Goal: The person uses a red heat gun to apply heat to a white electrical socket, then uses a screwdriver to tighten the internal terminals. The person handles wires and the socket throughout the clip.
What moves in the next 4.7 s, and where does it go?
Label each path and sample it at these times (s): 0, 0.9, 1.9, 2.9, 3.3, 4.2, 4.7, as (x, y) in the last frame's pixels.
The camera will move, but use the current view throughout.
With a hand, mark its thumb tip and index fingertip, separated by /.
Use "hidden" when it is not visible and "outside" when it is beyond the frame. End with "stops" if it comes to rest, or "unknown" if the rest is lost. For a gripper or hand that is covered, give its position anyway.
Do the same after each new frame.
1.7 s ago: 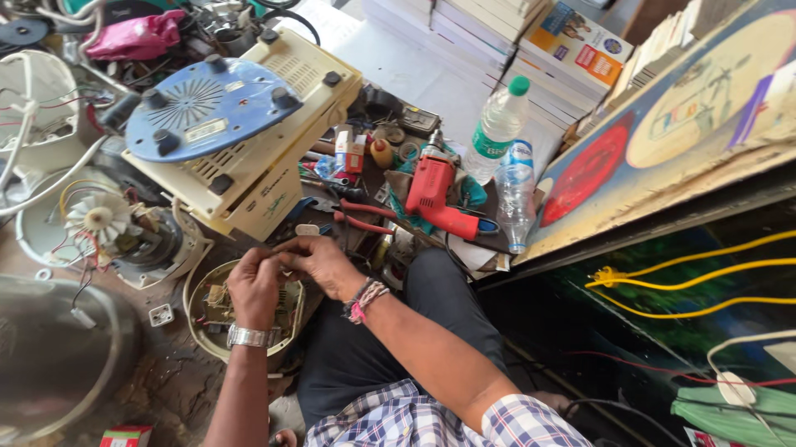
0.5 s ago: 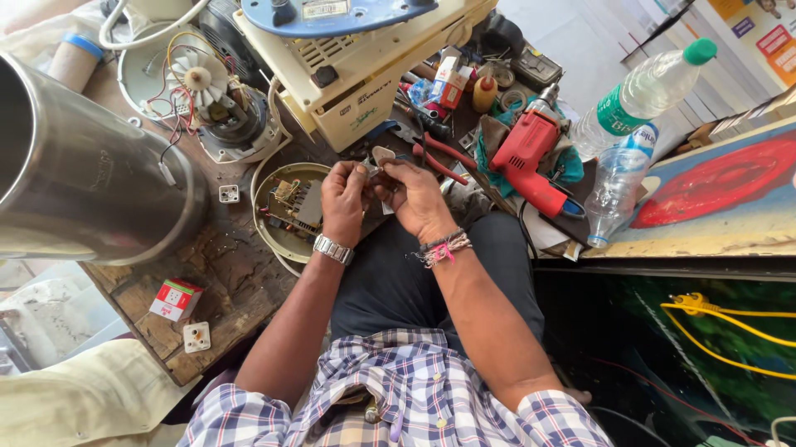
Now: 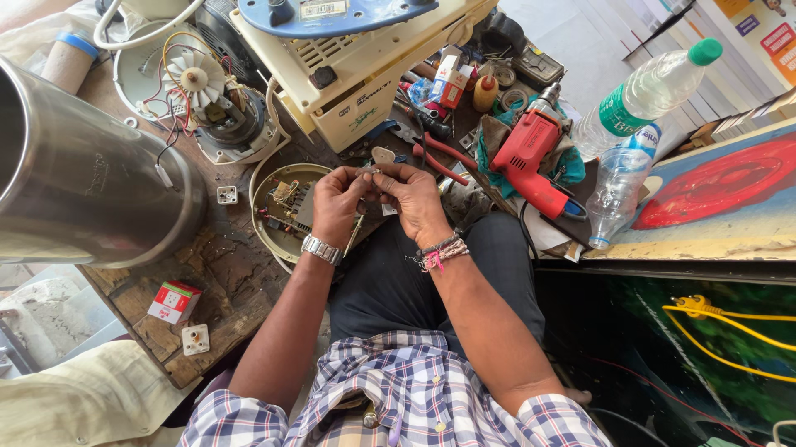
left hand: (368, 174)/(371, 175) (334, 161)/(331, 162) (370, 155)/(375, 179) (371, 152)/(377, 167) (359, 144)/(365, 174) (367, 167)/(376, 163) (366, 168)/(374, 159)
right hand: (375, 174)/(373, 167) (395, 161)/(394, 146) (378, 170)/(375, 160) (377, 166)/(373, 162) (384, 145)/(383, 138) (459, 110)/(404, 113) (405, 150)/(398, 134)

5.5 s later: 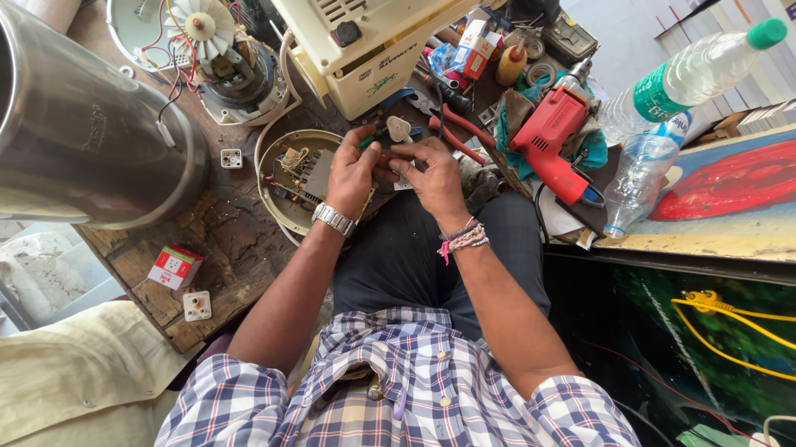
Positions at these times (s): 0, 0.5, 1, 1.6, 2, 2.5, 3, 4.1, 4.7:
white electrical socket: (402, 181) (402, 181) (402, 181) (404, 195) (384, 211) (370, 208) stops
left hand: (378, 144)/(378, 129) (383, 143)/(380, 123) (358, 176)/(359, 174) (366, 208)/(368, 196) (361, 200)/(361, 198) (360, 205)/(359, 204) (368, 220)/(366, 194) (368, 220)/(364, 197) (365, 221)/(359, 201)
right hand: (394, 163)/(396, 147) (389, 155)/(394, 147) (424, 169)/(427, 169) (413, 209)/(414, 212) (391, 227)/(394, 232) (360, 228)/(374, 229) (375, 216)/(370, 208) (376, 198)/(372, 194) (370, 198)/(370, 196)

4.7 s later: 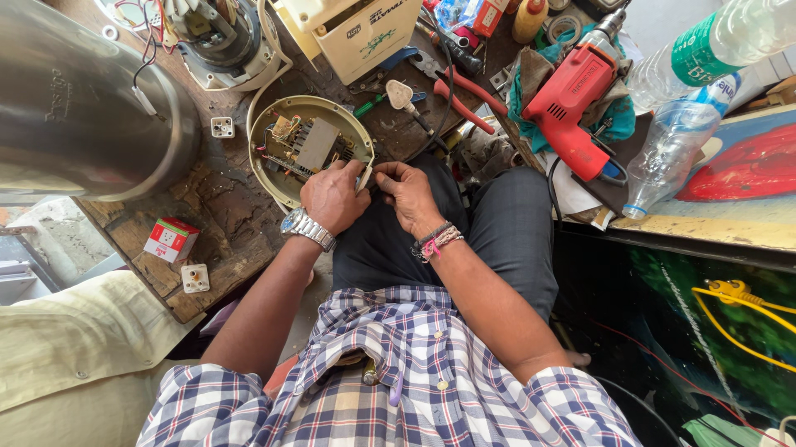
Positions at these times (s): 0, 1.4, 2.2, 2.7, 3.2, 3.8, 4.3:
left hand: (366, 194)/(360, 173) (369, 202)/(362, 170) (377, 196)/(364, 165) (378, 194)/(363, 175) (378, 189)/(365, 172) (364, 194)/(355, 174) (347, 177)/(338, 162)
right hand: (372, 170)/(371, 167) (380, 175)/(376, 164) (383, 174)/(382, 165) (381, 175)/(381, 167) (378, 173)/(376, 165) (383, 170)/(365, 147) (373, 161)/(364, 141)

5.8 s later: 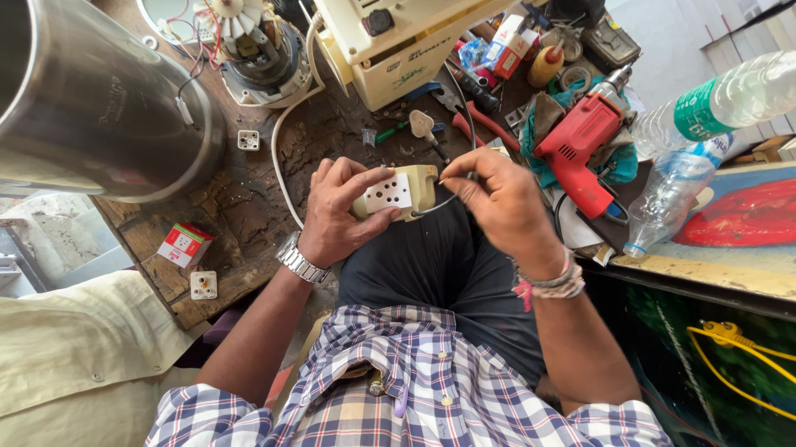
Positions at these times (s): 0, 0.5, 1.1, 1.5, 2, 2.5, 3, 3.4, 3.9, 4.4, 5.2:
white electrical socket: (388, 194) (398, 210) (399, 212) (394, 217) (396, 221) (395, 222) (396, 220) (394, 219) (390, 211) (390, 211) (400, 191)
left hand: (396, 213)/(389, 170) (404, 231)/(402, 189) (407, 234)/(403, 190) (412, 235)/(410, 193) (416, 239)/(418, 193) (409, 237)/(416, 189) (410, 236)/(417, 190) (410, 234)/(417, 189) (406, 228)/(410, 184) (403, 224)/(405, 186) (404, 212)/(398, 172)
right hand: (448, 182)/(451, 174) (446, 213)/(446, 207) (446, 212)/(446, 208) (416, 220)/(417, 210) (409, 222)/(409, 213) (406, 218)/(404, 209) (408, 218)/(407, 210) (408, 218)/(406, 210) (402, 215)/(400, 202) (397, 208)/(401, 198) (507, 199)/(506, 183)

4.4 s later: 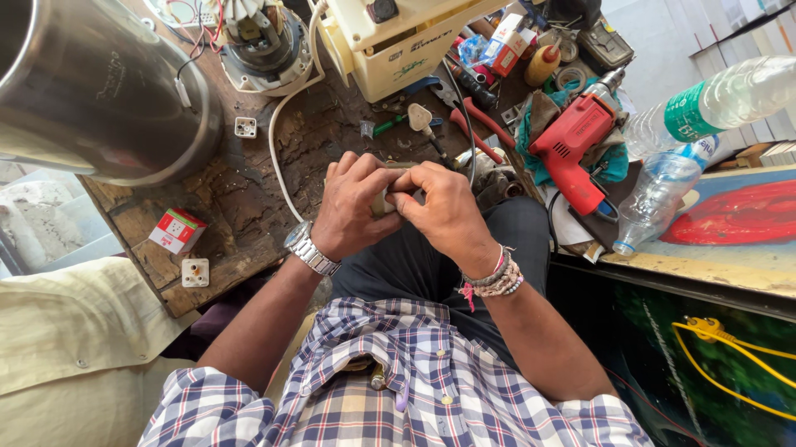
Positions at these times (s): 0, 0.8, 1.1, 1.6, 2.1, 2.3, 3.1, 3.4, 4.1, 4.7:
white electrical socket: (387, 201) (397, 182) (394, 179) (392, 178) (392, 177) (390, 178) (391, 188) stops
round beige housing with transformer: (384, 194) (399, 181) (397, 178) (395, 179) (393, 177) (390, 179) (390, 188) stops
left hand: (399, 215)/(403, 177) (401, 204)/(396, 163) (398, 199)/(396, 156) (396, 200)/(393, 157) (398, 199)/(392, 158) (397, 199)/(392, 158) (393, 211)/(395, 170) (395, 215)/(396, 171) (391, 218)/(400, 175) (400, 215)/(405, 173)
right hand: (395, 198)/(398, 189) (501, 196)/(500, 179) (480, 206)/(477, 191) (484, 188)/(476, 188) (459, 172)/(461, 166) (461, 163)/(453, 154) (425, 181)/(422, 173) (420, 193)/(417, 181) (418, 189)/(419, 181) (421, 200)/(419, 193)

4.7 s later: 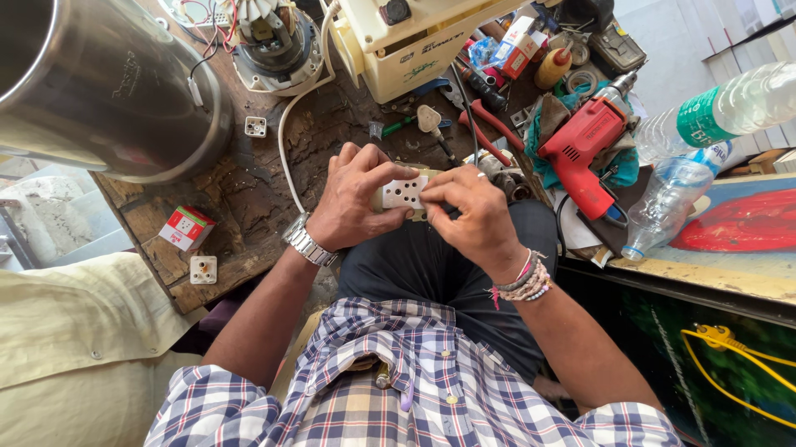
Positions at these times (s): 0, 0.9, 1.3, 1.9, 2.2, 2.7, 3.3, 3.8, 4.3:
white electrical socket: (403, 192) (405, 194) (404, 189) (401, 190) (398, 191) (385, 185) (382, 188) (388, 185) (392, 184)
red power drill: (582, 140) (582, 140) (582, 140) (582, 140) (582, 140) (582, 140) (584, 143) (596, 128) (725, 146)
left hand: (407, 216)/(413, 174) (406, 219)/(414, 178) (408, 211)/(412, 172) (402, 213)/(410, 171) (400, 214)/(409, 173) (389, 210)/(390, 170) (386, 211)/(388, 171) (393, 207)/(394, 169) (395, 208)/(398, 168)
right hand: (428, 202)/(427, 194) (430, 195)/(426, 190) (433, 191)/(430, 184) (428, 190)/(424, 183) (421, 191)/(421, 185) (475, 137)/(476, 129) (562, 191)/(601, 144) (582, 174)/(627, 114) (731, 229)/(714, 210)

